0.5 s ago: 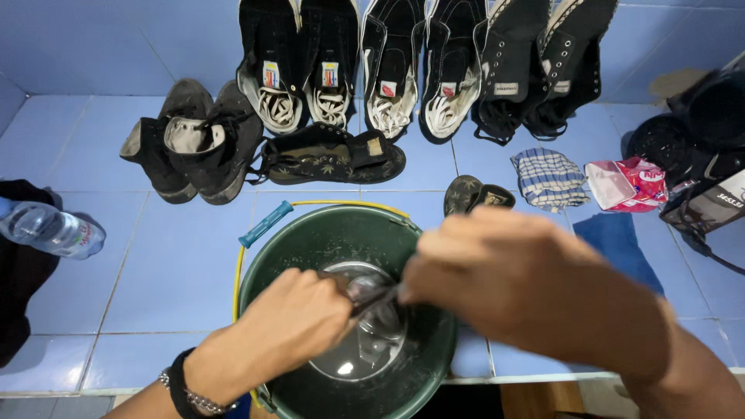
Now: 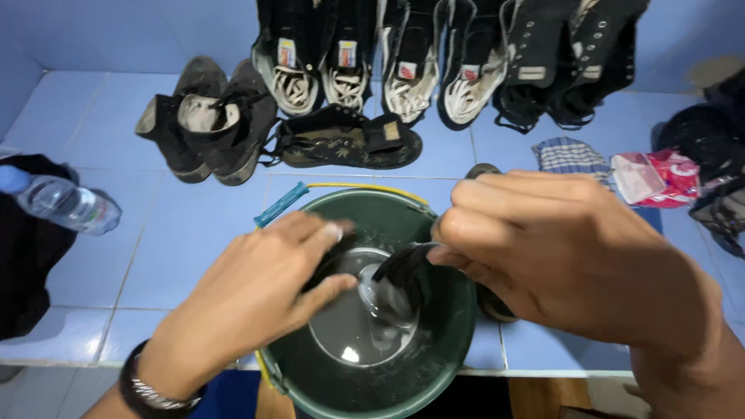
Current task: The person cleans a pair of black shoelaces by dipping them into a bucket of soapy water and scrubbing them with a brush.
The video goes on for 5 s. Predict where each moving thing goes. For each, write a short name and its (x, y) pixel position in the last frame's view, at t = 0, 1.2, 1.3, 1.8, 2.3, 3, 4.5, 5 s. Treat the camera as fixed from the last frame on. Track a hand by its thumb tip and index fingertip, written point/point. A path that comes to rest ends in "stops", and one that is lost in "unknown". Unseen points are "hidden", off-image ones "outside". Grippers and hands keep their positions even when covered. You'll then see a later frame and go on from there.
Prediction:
black shoelaces: (402, 261) (387, 249) (372, 259) (368, 273) (368, 276) (352, 324) (359, 297) (342, 288)
left hand: (356, 290)/(343, 243) (313, 310)/(321, 299) (312, 311)/(334, 273) (326, 338)/(336, 297) (356, 335)/(334, 295) (346, 319)/(335, 345) (337, 293)/(319, 315) (332, 284)/(308, 312)
right hand: (440, 261)/(497, 264) (441, 241)/(459, 246) (421, 249)/(455, 257) (404, 266)/(436, 274) (403, 267)/(430, 278) (371, 333)/(350, 263) (396, 316)/(399, 315) (415, 307)/(400, 304)

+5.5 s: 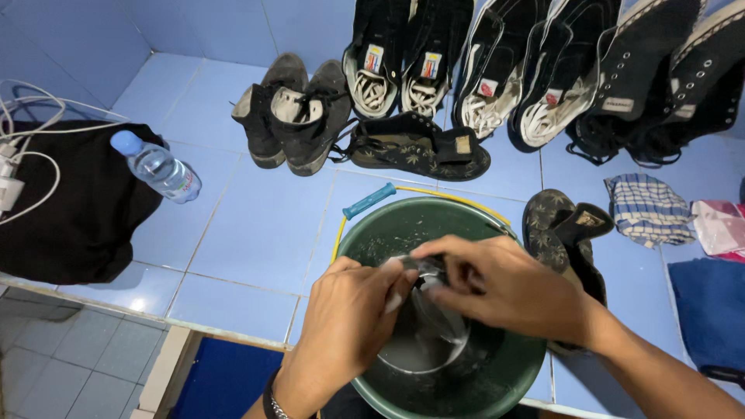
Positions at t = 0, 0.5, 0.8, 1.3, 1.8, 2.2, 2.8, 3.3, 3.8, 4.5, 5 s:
black shoelaces: (420, 279) (419, 295) (419, 304) (412, 291) (405, 294) (410, 307) (405, 299) (415, 312) (409, 297) (446, 286) (465, 274)
left hand: (409, 285)/(392, 299) (408, 286)/(388, 307) (404, 279)/(381, 302) (401, 282)/(387, 304) (400, 277)/(381, 299) (397, 277)/(377, 301) (396, 286)/(378, 308) (379, 270)/(373, 314) (397, 285)/(382, 306) (420, 320)/(457, 286) (414, 318)/(413, 324)
right hand: (431, 300)/(412, 266) (443, 313)/(435, 328) (471, 331)/(471, 332) (409, 316)/(410, 329) (447, 312)/(434, 285) (440, 341)/(446, 355) (405, 310)/(411, 331) (444, 355)/(477, 370) (413, 324)/(418, 323) (459, 303)/(471, 314) (515, 260)/(517, 276)

